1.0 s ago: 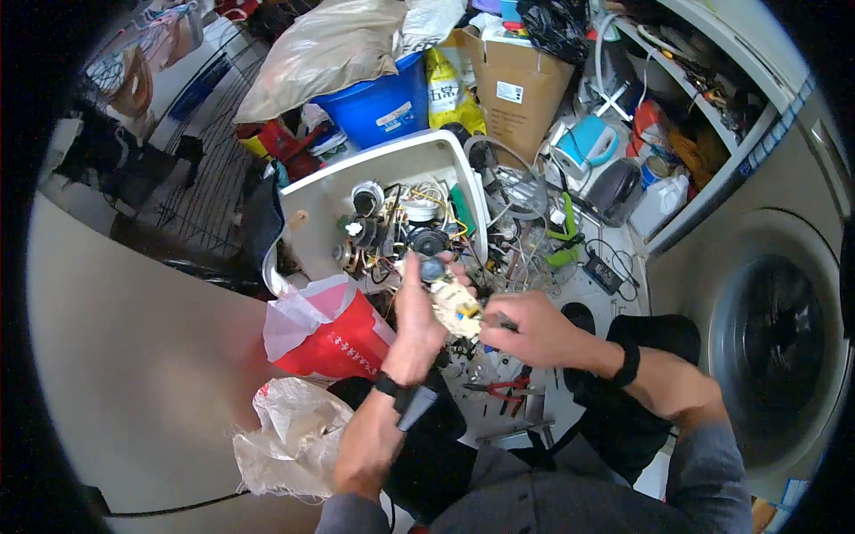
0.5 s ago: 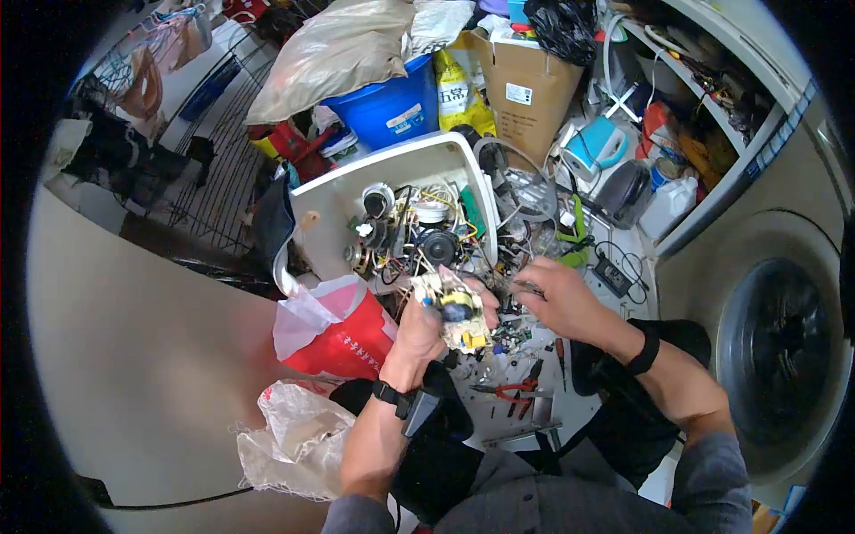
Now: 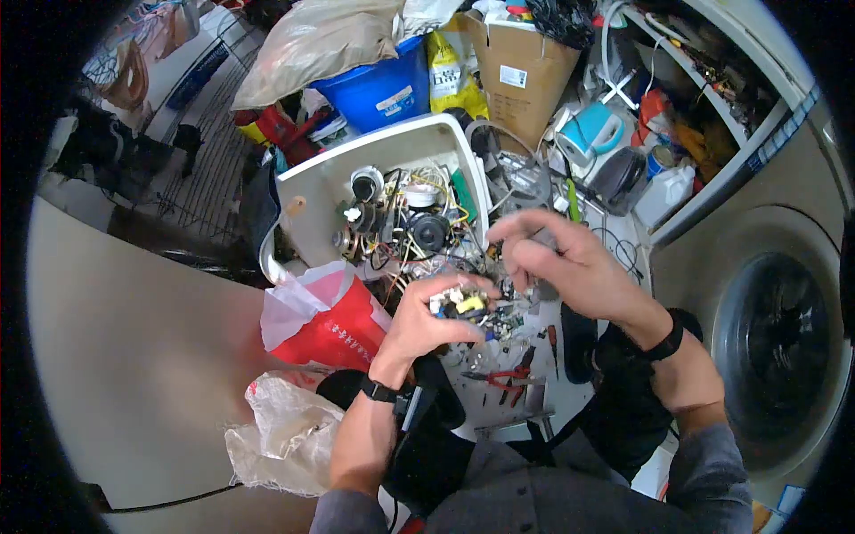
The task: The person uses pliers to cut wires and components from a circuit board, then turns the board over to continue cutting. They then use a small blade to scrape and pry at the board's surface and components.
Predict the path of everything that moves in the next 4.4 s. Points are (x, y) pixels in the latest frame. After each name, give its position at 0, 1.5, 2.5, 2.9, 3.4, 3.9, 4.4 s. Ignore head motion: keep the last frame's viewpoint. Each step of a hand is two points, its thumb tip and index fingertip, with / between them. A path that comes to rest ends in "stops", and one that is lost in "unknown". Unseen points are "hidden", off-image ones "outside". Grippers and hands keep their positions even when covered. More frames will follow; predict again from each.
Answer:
cream circuit board: (460, 304) (472, 283) (477, 302) (463, 297) (455, 302) (466, 329) (465, 331)
gray metal pliers: (534, 248) (503, 267) (520, 255) (496, 301) (530, 245) (487, 283) (474, 284)
left hand: (480, 340)/(487, 293) (492, 298)/(471, 269) (465, 271)/(475, 261) (437, 250)/(459, 246) (417, 256)/(453, 247) (436, 263)/(485, 278) (439, 265)/(480, 284)
right hand: (517, 247)/(500, 254) (510, 286)/(519, 281) (507, 271)/(509, 284) (481, 305)/(490, 298) (515, 253)/(523, 247) (480, 308)/(470, 275) (474, 302)/(466, 276)

